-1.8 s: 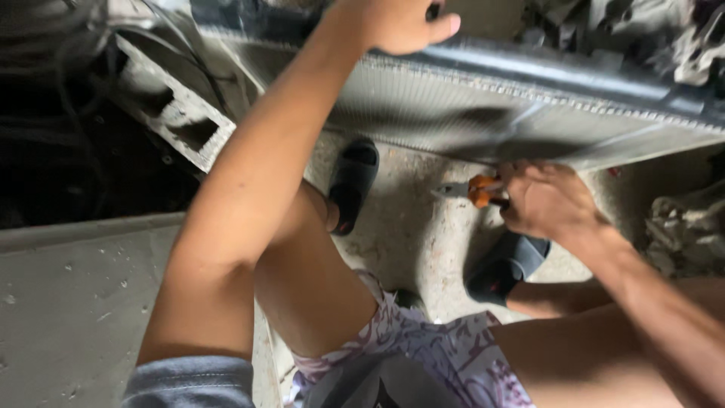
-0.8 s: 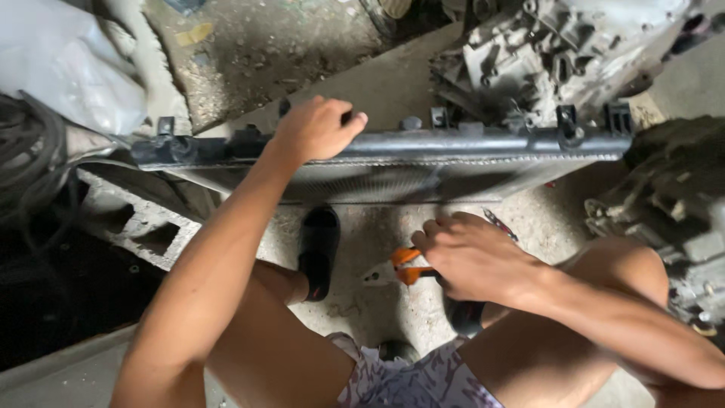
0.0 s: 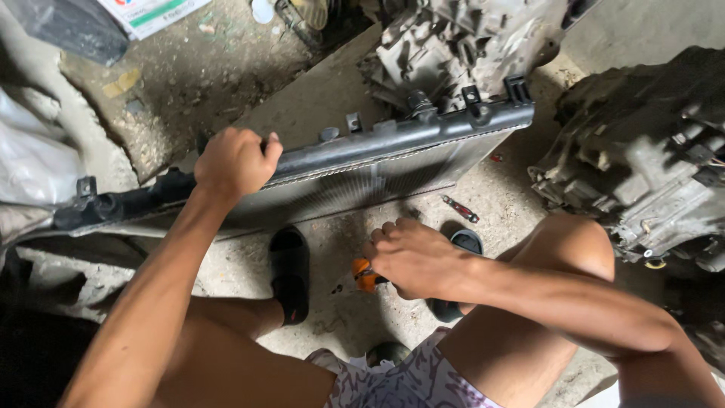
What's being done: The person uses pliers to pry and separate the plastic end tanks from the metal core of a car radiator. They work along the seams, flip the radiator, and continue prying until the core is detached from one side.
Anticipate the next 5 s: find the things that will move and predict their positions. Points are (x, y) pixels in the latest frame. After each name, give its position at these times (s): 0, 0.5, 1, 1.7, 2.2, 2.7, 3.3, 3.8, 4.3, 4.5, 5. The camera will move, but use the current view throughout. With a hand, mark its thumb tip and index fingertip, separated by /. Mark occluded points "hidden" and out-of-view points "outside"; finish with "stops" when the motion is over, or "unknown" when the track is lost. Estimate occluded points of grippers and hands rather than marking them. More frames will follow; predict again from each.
car radiator with black plastic tank: (308, 187) (322, 188) (322, 183) (321, 182) (319, 181) (308, 190) (324, 191) (327, 194) (322, 197) stops
orange-handled pliers: (366, 274) (383, 276) (387, 275) (387, 275) (380, 262) (463, 153) (408, 196) (397, 187) (389, 190) (387, 196) (381, 191)
left hand: (272, 137)/(256, 159) (280, 133)/(262, 150) (282, 129)/(262, 149) (282, 126)/(263, 148) (285, 123)/(263, 145) (316, 133)/(288, 141) (333, 184)/(307, 137) (328, 181)/(301, 145) (324, 183)/(297, 148) stops
right hand: (414, 271)/(402, 270) (423, 292)/(411, 276) (429, 285)/(417, 279) (429, 285)/(419, 276) (430, 275)/(425, 265) (425, 163)/(425, 163) (393, 188)/(391, 193) (384, 179)/(380, 185) (374, 186)/(372, 190) (372, 188)/(369, 193) (365, 188)/(364, 196)

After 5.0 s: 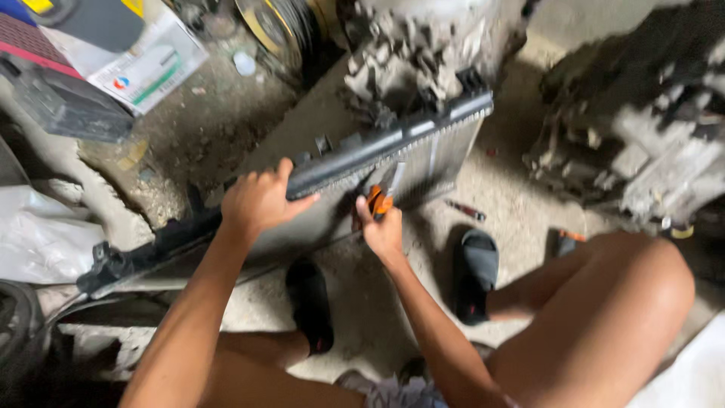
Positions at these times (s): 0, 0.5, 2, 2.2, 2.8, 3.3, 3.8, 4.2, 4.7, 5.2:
car radiator with black plastic tank: (314, 213) (313, 214) (311, 212) (309, 213) (308, 212) (299, 232) (292, 254) (306, 269) (332, 251) (321, 238)
orange-handled pliers: (379, 199) (376, 202) (363, 205) (362, 210) (407, 222) (570, 224) (686, 286) (687, 295) (695, 300) (598, 265)
left hand: (314, 200)/(283, 172) (315, 200)/(283, 172) (312, 201)/(282, 171) (310, 204)/(283, 171) (310, 204)/(285, 168) (282, 223)/(284, 191) (269, 243)/(285, 200) (284, 246)/(304, 199) (312, 226)/(320, 173) (311, 208)/(322, 156)
right hand: (361, 200)/(363, 208) (352, 200)/(353, 204) (337, 197)/(331, 199) (338, 194)/(336, 195) (386, 215)/(385, 227) (536, 205)/(543, 203) (642, 256)/(646, 253) (638, 264)/(644, 260) (638, 275)/(654, 268) (553, 263)/(553, 256)

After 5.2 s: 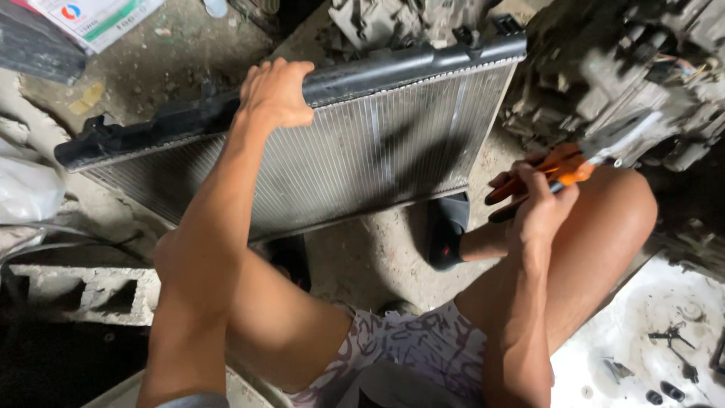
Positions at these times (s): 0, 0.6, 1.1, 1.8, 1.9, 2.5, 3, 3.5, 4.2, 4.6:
car radiator with black plastic tank: (312, 153) (317, 166) (330, 165) (328, 150) stops
orange-handled pliers: (566, 165) (657, 190) (516, 163) (420, 151) (418, 151) (431, 147) (434, 154) (443, 140) (449, 155) (432, 153)
left hand: (303, 119)/(315, 68) (304, 130)/(315, 87) (321, 133)/(333, 100) (359, 108)/(332, 70) (356, 111)/(330, 78) (356, 110)/(328, 76) (356, 117)/(330, 83) stops
right hand: (528, 167)/(528, 162) (612, 169)/(615, 166) (485, 171)/(485, 161) (406, 150)/(405, 151) (405, 148)/(404, 147) (421, 141)/(420, 149) (416, 146)/(414, 157) (425, 156)/(433, 141) (442, 152)/(431, 156) (426, 155)/(418, 159)

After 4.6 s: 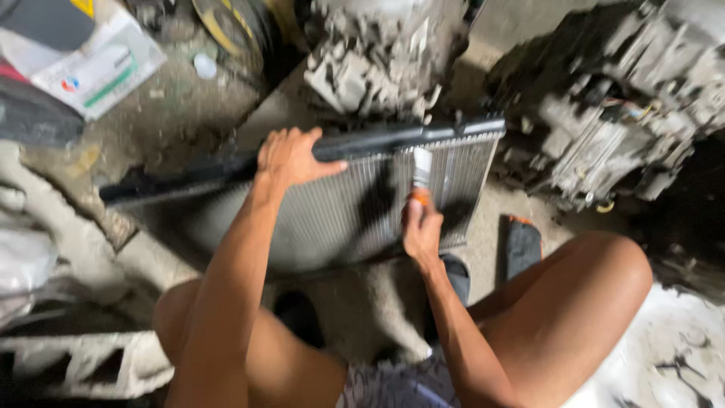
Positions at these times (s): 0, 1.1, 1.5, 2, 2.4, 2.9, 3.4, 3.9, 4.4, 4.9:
orange-handled pliers: (420, 197) (399, 195) (411, 207) (405, 197) (411, 203) (407, 207) (402, 199) (391, 194) (388, 193) (384, 197)
right hand: (414, 200)/(407, 203) (398, 201)/(391, 206) (405, 204)/(398, 197) (402, 201)/(394, 206) (409, 200)/(399, 202) (398, 204)/(392, 199) (395, 202)/(392, 192) (389, 203)/(388, 198) (384, 200)/(383, 207) (379, 202)/(379, 200)

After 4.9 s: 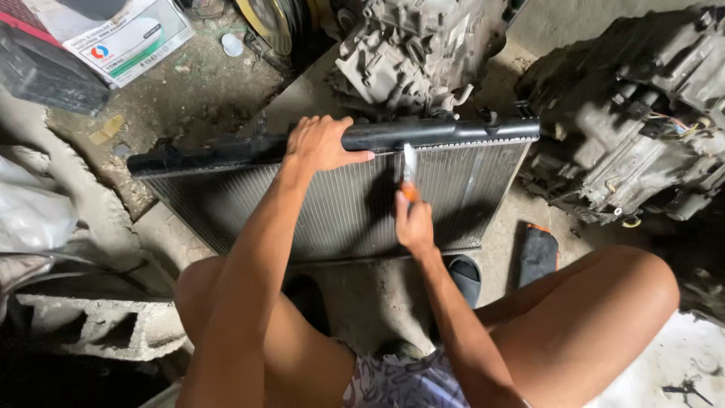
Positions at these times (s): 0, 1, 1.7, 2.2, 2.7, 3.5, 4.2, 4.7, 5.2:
orange-handled pliers: (408, 192) (404, 199) (406, 203) (404, 204) (409, 202) (391, 200) (395, 205) (381, 228) (370, 290)
left hand: (370, 158)/(347, 125) (372, 161)/(350, 122) (370, 163)/(348, 128) (370, 162)/(347, 132) (371, 165)/(348, 132) (359, 168)/(349, 125) (358, 169)/(350, 122) (362, 170)/(348, 130) (390, 164)/(343, 115)
right hand: (403, 196)/(402, 194) (392, 194)/(394, 194) (388, 196)/(388, 190) (385, 195)/(388, 193) (391, 192)/(397, 200) (375, 196)/(380, 199) (375, 196)/(379, 196) (369, 229)/(375, 227) (373, 301)/(381, 295)

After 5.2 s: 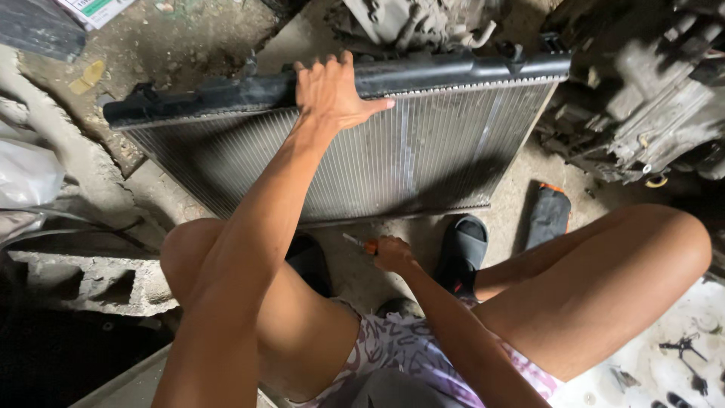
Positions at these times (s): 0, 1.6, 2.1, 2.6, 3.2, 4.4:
car radiator with black plastic tank: (346, 147) hidden hidden (362, 149) (340, 154) (344, 154)
orange-handled pliers: (372, 247) (376, 261) (371, 263) (361, 273) (371, 288) (369, 288)
right hand: (374, 258)/(382, 253) (370, 265)/(381, 263) (370, 268)/(373, 265) (343, 275)/(353, 277) (334, 281)/(345, 270) (334, 283)/(344, 273)

